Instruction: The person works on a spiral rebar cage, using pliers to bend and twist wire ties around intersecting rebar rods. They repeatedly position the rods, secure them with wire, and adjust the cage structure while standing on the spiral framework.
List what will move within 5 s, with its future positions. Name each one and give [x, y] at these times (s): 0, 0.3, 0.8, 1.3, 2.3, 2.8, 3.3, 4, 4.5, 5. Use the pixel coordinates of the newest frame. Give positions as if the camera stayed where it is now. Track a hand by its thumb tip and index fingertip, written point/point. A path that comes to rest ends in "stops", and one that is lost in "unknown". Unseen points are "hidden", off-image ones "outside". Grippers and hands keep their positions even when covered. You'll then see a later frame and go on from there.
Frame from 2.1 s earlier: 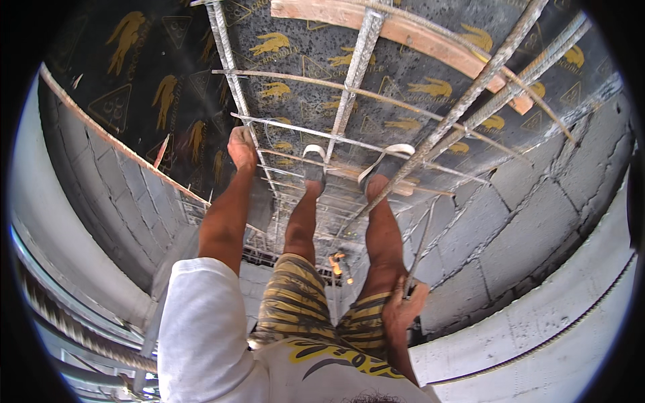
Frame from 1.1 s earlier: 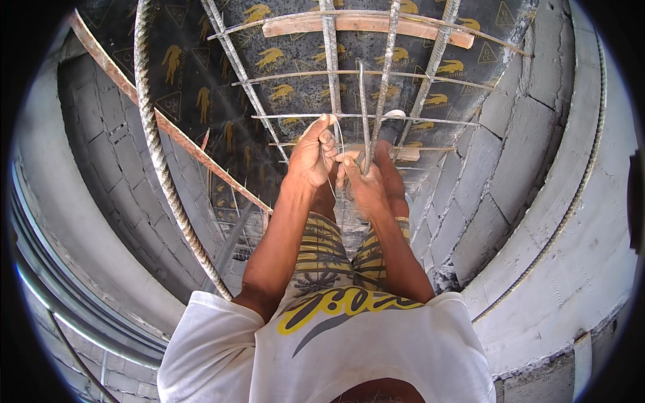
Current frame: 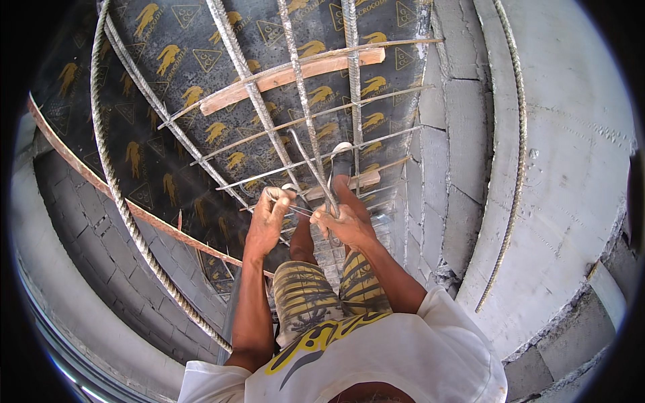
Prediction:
steel rebar tying hook: [315, 173] [324, 175] [314, 165] [285, 136] [280, 123] [280, 121] [280, 119] [277, 125] [275, 122] [273, 119]
thin folded tie wire: [298, 209] [315, 205] [294, 184] [224, 118] [231, 94] [238, 88] [233, 90] [224, 85] [245, 84] [246, 87]
left hand: [279, 193]/[283, 204] [303, 199]/[303, 188] [285, 175]/[280, 156] [233, 128]/[241, 129] [225, 90]/[233, 89] [234, 86]/[239, 93] [226, 91]/[227, 97] [220, 82]/[212, 82] [235, 82]/[240, 85] [253, 90]/[257, 93]
right hand: [316, 214]/[313, 223] [330, 208]/[331, 212] [326, 198]/[325, 201] [284, 167]/[285, 167] [269, 134]/[271, 134] [270, 132]/[270, 131] [271, 130]/[271, 129] [262, 133]/[264, 134] [260, 134]/[262, 135] [264, 127]/[267, 129]

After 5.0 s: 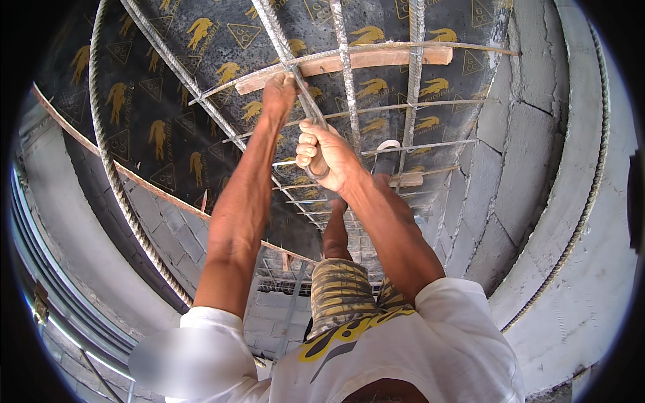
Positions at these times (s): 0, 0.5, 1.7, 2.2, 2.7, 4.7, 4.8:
steel rebar tying hook: [313, 116] [294, 109] [297, 102] [281, 129] [328, 102] [356, 131] [358, 142]
left hand: [297, 74]/[300, 77] [290, 63]/[307, 68] [289, 65]/[305, 68] [296, 58]/[308, 66] [278, 73]/[292, 76] [280, 180]/[275, 178] [279, 174]/[273, 171]
right hand: [302, 125]/[305, 126] [298, 154]/[308, 127] [319, 141]/[315, 110] [296, 132]/[275, 135] [329, 131]/[343, 131] [333, 160]/[333, 174] [341, 179]/[341, 193]

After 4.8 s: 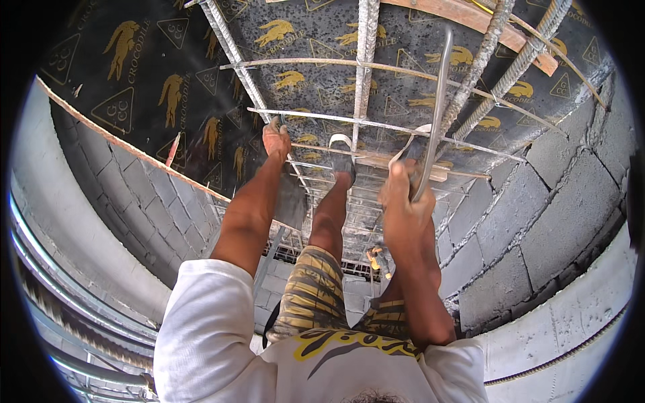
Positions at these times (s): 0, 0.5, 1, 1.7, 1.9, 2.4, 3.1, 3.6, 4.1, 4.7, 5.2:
steel rebar tying hook: [436, 121] [394, 127] [371, 115] [354, 94] [338, 102] [381, 181] [420, 234] [472, 278] [484, 294] [542, 235] [512, 202]
thin folded tie wire: [276, 122] [278, 117] [276, 114] [281, 124] [312, 142] [349, 201] [402, 279] [457, 271] [461, 282] [545, 216] [515, 14]
left hand: [283, 125]/[277, 120] [280, 118]/[280, 118] [275, 119]/[271, 122] [278, 137]/[279, 128] [296, 136]/[299, 128] [324, 131]/[346, 139] [430, 278]/[410, 292] [474, 283]/[479, 259] [449, 257]/[485, 262] [533, 245]/[523, 240] [515, 27]/[520, 38]
right hand: [395, 165]/[388, 184] [380, 160]/[380, 171] [366, 152]/[370, 163] [347, 134]/[342, 126] [337, 158]/[324, 150] [360, 226]/[344, 216] [398, 283]/[390, 275] [451, 287]/[434, 287] [444, 319]/[433, 319] [519, 262]/[499, 258] [493, 233]/[495, 218]

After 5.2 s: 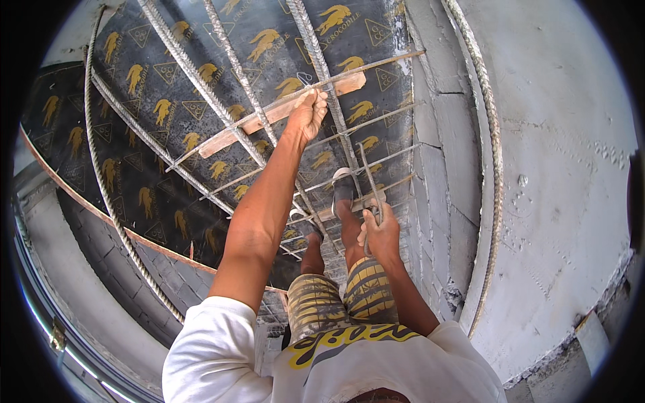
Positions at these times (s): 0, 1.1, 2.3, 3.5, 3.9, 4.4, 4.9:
steel rebar tying hook: [372, 186] [345, 125] [333, 115] [358, 124] [354, 115] [338, 119] [341, 119]
thin folded tie wire: [306, 82] [317, 85] [325, 85] [328, 85] [328, 87] [327, 83] hidden
left hand: [312, 89]/[319, 92] [305, 79]/[310, 79] [321, 84]/[336, 88] [330, 91]/[332, 97] [339, 91]/[344, 100] [328, 84]/[323, 83] [334, 80]/[327, 75]
right hand: [365, 213]/[371, 203] [348, 137]/[345, 127] [345, 151]/[346, 121] [357, 141]/[353, 134] [353, 140]/[356, 137] [358, 150]/[359, 132] [351, 157]/[355, 135]

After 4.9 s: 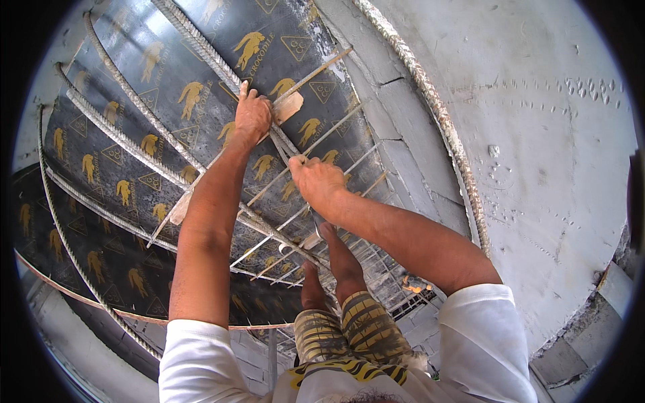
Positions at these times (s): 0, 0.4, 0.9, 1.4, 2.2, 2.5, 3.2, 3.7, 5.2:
steel rebar tying hook: [287, 149] [285, 165] [282, 198] [409, 94] [420, 105] [418, 104] [403, 95] [389, 92] [394, 88]
left hand: [271, 110]/[264, 107] [296, 116]/[273, 96] [138, 304]/[112, 306] [125, 307]/[126, 290] [125, 302]/[135, 292] [130, 301]/[137, 294] [134, 299]/[145, 296] [135, 293]/[141, 297] [155, 314]/[137, 308]
right hand: [309, 184]/[306, 160] [306, 175]/[305, 159] [301, 200]/[300, 185] [443, 136]/[449, 108] [426, 129]/[434, 100] [426, 130]/[436, 102] [425, 136]/[434, 103] [416, 136]/[425, 106] [425, 131]/[433, 100]

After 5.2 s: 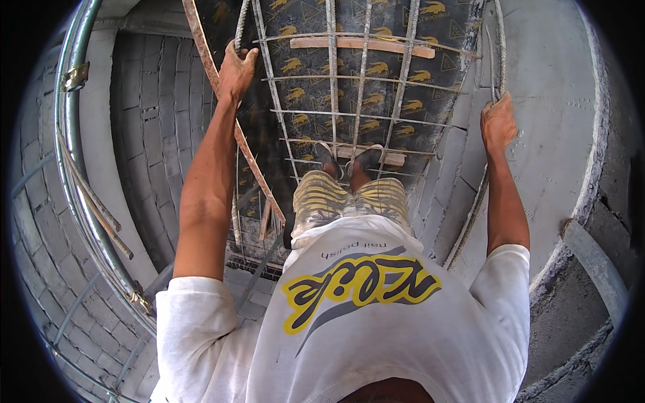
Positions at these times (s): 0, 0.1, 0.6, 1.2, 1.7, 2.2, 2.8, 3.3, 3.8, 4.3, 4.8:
steel rebar tying hook: [493, 69] [492, 67] [489, 62] [492, 70] [504, 67] hidden hidden hidden [602, 83] stops
short thin rebar rod: [101, 220] [101, 220] [101, 220] [101, 220] [101, 220] [101, 220] [101, 220] [101, 220] [101, 220] [80, 211] [100, 251]
left hand: [256, 50]/[237, 42] [255, 50]/[236, 42] [254, 57]/[232, 46] [254, 72]/[230, 62] [258, 72]/[235, 62] [259, 76]/[234, 64] [255, 75]/[233, 62] [254, 73]/[233, 61] [179, 121]/[194, 99] [87, 176]/[99, 155] [90, 207]/[99, 198]
right hand: [493, 102]/[505, 93] [493, 102]/[505, 93] [488, 96]/[502, 91] [487, 96]/[500, 89] [508, 90]/[519, 86] [591, 73]/[599, 86] [605, 88]/[607, 85] [593, 89]/[606, 82] [446, 76]/[456, 63] [384, 100]/[385, 92] [392, 125]/[393, 118]

